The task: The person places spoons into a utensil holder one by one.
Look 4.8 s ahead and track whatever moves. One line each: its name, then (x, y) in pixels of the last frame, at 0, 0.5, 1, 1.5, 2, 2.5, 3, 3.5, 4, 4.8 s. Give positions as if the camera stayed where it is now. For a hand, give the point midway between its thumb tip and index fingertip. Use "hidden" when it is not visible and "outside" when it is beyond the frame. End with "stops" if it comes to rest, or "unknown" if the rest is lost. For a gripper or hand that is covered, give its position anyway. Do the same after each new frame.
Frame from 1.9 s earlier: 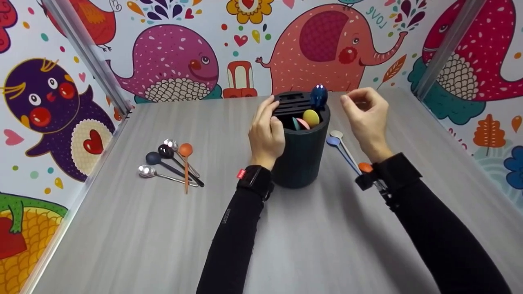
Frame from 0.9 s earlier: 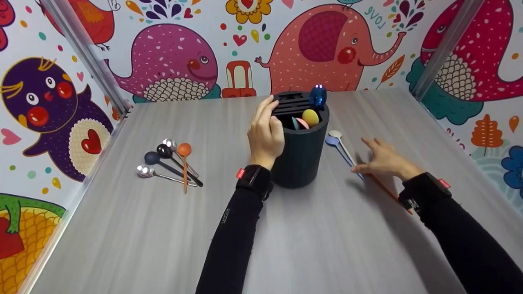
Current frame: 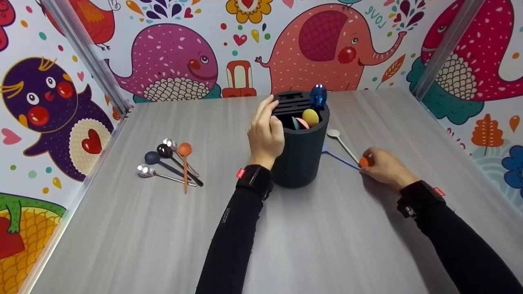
orange plastic spoon: (376, 175) (372, 170) (381, 170) (375, 141) (370, 107) (350, 86) (332, 98) (325, 107) (326, 108) hidden
right hand: (362, 168) (357, 170) (359, 146) (371, 111) (383, 70) (364, 46) (334, 68) (312, 82) (316, 79) (305, 85)

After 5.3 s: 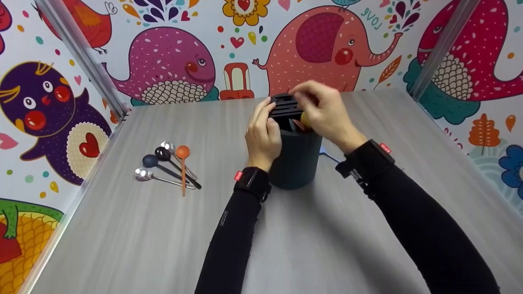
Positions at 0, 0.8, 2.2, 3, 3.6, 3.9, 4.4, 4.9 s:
light blue plastic spoon: (330, 157) (330, 157) hidden (326, 143) (337, 133) (350, 118) (344, 120) (344, 98)
right hand: (294, 99) (331, 99) (317, 162) (322, 145) (325, 136) (335, 116) (341, 94) (353, 66)

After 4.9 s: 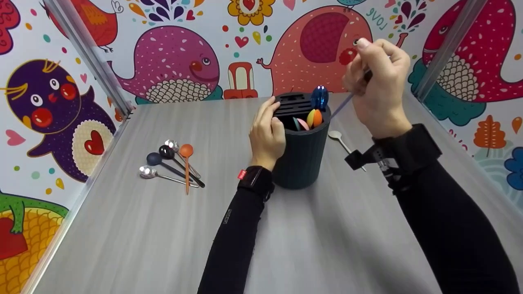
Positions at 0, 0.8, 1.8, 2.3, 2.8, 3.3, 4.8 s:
light blue plastic spoon: (350, 97) (326, 115) (322, 112) stops
beige plastic spoon: (346, 148) (346, 148) (346, 148) (346, 148) (339, 145) (334, 142) (356, 133)
right hand: (358, 66) (316, 105) (338, 105) (332, 127) (324, 141) (334, 148) (352, 110)

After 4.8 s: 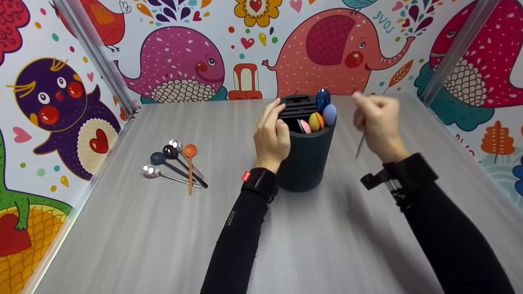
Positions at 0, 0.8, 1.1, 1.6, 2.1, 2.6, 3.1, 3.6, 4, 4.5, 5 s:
beige plastic spoon: (363, 137) (363, 98) (346, 104) (329, 119) (325, 121) (323, 126) stops
right hand: (358, 113) (377, 66) (353, 75) (326, 98) (321, 100) (319, 101) (326, 103) (328, 104) (319, 106) stops

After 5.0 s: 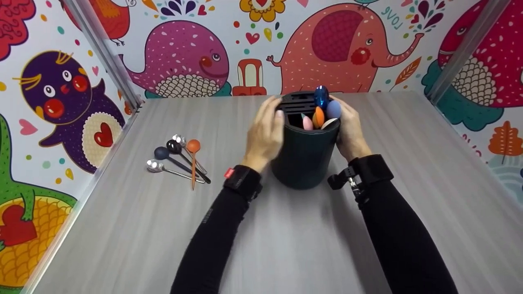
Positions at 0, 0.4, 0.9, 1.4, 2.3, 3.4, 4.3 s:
terracotta orange spoon: (194, 162) hidden hidden hidden (222, 111) (283, 94) hidden
left hand: (278, 109) (215, 120) (203, 141) (208, 157) (229, 112) (280, 51) (305, 95)

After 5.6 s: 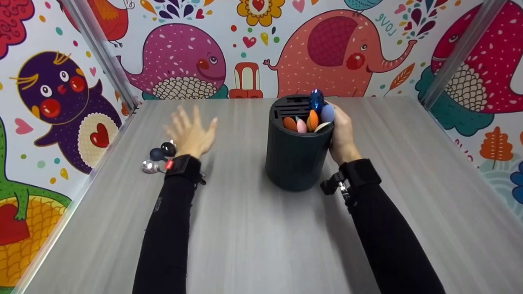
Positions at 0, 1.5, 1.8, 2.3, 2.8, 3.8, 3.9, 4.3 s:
silver metal spoon: (160, 171) (184, 160) (200, 159) (211, 161) (212, 162) (226, 191) stops
dark navy spoon: (162, 158) (193, 149) (210, 148) (222, 152) (224, 154) (230, 176) (230, 176) (229, 170)
glossy black spoon: (169, 150) (207, 154) (224, 154) (235, 162) (236, 165) (235, 173) stops
silver metal spoon: (173, 144) (214, 144) (232, 148) (243, 157) stops
left hand: (204, 114) (218, 156) (235, 157) (246, 164) (249, 163) (228, 157) (228, 155) (229, 147)

